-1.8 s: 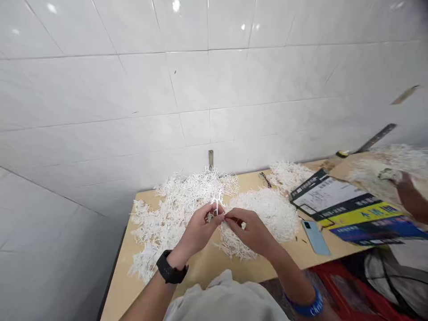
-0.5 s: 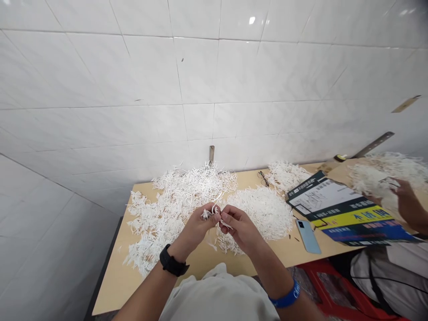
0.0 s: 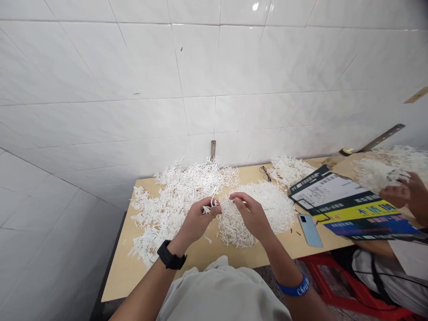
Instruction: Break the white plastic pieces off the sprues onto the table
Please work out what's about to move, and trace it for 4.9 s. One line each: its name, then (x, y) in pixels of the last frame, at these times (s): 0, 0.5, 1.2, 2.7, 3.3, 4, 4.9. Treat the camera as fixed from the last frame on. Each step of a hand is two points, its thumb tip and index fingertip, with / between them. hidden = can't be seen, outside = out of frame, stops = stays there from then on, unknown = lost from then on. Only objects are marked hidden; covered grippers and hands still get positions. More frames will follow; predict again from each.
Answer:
white branched plastic sprue: (211, 207) (208, 218) (183, 214) (211, 229) (222, 245) (244, 223) (237, 222)
left hand: (222, 205)/(218, 213) (218, 203)/(213, 214) (192, 213)/(191, 217) (210, 223)/(221, 220) (207, 206)/(219, 218) (245, 223)/(245, 207) (241, 212)/(249, 217)
right hand: (236, 200)/(229, 199) (234, 207)/(233, 222) (242, 223)/(239, 219) (210, 228)/(210, 238) (224, 228)/(217, 247) (246, 215)/(241, 225) (240, 217)/(236, 236)

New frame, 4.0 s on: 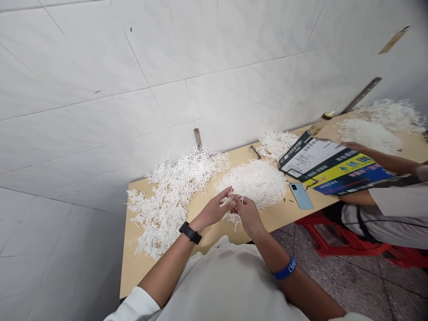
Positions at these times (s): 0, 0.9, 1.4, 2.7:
white branched plastic sprue: (232, 202) (224, 202) (223, 202) (227, 200)
left hand: (233, 201)/(232, 187) (226, 192)/(236, 195) (219, 190)/(230, 200) (223, 186)/(229, 193)
right hand: (232, 194)/(230, 204) (226, 197)/(226, 215) (222, 202)/(225, 219) (227, 201)/(229, 216)

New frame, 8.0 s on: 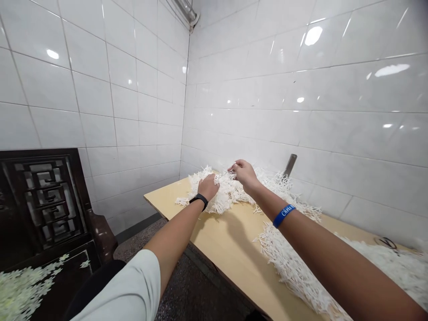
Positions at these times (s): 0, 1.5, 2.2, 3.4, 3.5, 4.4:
white branched plastic sprue: (231, 177) (248, 259) (239, 243) stops
left hand: (218, 183)/(216, 177) (214, 200)/(218, 195) (232, 218)/(234, 215) (231, 228)/(234, 228) (233, 227)/(237, 226) (227, 228)/(236, 229)
right hand: (233, 166)/(232, 168) (243, 242)/(251, 261) (242, 234)/(237, 235) (243, 235)/(244, 244) (245, 235)/(244, 242) (243, 237)/(238, 237)

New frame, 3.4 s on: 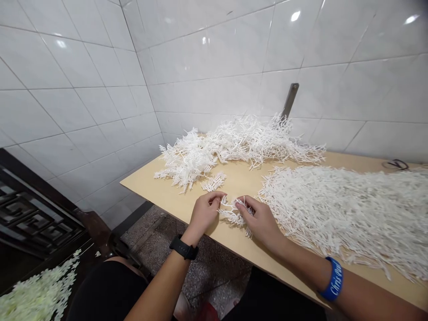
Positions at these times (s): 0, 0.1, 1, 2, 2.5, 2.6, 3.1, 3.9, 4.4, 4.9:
white branched plastic sprue: (233, 213) (234, 211) (233, 214) (226, 232) (233, 220) (234, 220) (232, 208) (232, 213) (234, 201) (229, 203)
left hand: (222, 198)/(226, 195) (223, 196)/(229, 193) (217, 199)/(228, 197) (212, 188)/(215, 192) (223, 208)/(230, 202) (242, 220)/(245, 210) (224, 190)/(231, 190) (229, 207)/(233, 203) (216, 205)/(217, 205) (224, 193)/(225, 202)
right hand: (237, 203)/(239, 211) (239, 202)/(239, 209) (237, 205)/(232, 206) (229, 223)/(232, 233) (241, 210)/(237, 216) (243, 215)/(235, 214) (240, 208)/(234, 200) (236, 209)/(228, 213) (242, 200)/(238, 205) (244, 198)/(240, 202)

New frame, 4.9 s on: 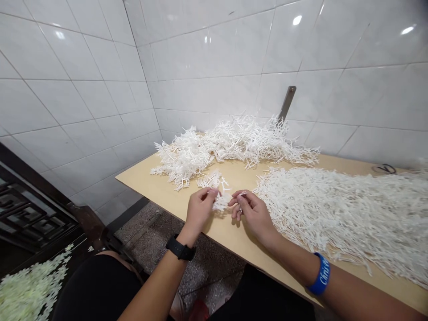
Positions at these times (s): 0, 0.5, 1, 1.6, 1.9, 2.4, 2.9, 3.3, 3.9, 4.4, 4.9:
white branched plastic sprue: (222, 200) (203, 191) hidden hidden hidden (200, 196) (218, 211) (213, 213) (224, 205) (219, 208) (217, 210)
left hand: (218, 190)/(218, 199) (198, 187)/(200, 187) (217, 200)/(222, 200) (236, 204)/(236, 210) unknown
right hand: (237, 195)/(234, 199) (222, 217)/(209, 201) (236, 212)/(227, 192) (165, 275)/(150, 247) (175, 238)/(169, 236) (212, 214)/(217, 229) (214, 205)/(217, 221) (210, 211)/(215, 229) (218, 199)/(222, 213) (210, 209)/(214, 223) (211, 208)/(213, 222)

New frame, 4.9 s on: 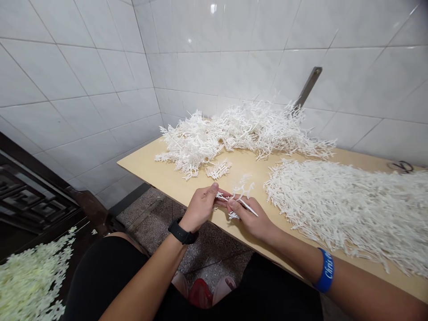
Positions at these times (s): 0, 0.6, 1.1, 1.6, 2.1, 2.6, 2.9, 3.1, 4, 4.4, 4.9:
white branched plastic sprue: (233, 202) (238, 210) (243, 209) (251, 194) (220, 208) (262, 181) (216, 184) (207, 190) (201, 188) stops
left hand: (221, 184)/(231, 195) (227, 192)/(236, 202) (215, 178)/(223, 188) (225, 184)/(239, 186) (189, 176)/(196, 175) (182, 177)/(191, 175) (186, 193)/(192, 189) (196, 199)/(203, 199) (202, 201)/(207, 193) (199, 200)/(204, 194) (196, 195)/(198, 194)
right hand: (229, 201)/(229, 215) (224, 206)/(225, 226) (226, 209)/(225, 222) (256, 185)/(240, 185) (217, 194)/(202, 195) (260, 166)/(251, 168) (209, 179)/(199, 173) (200, 189)/(191, 183) (204, 183)/(197, 194) (201, 188)/(196, 195) (206, 183)/(207, 193)

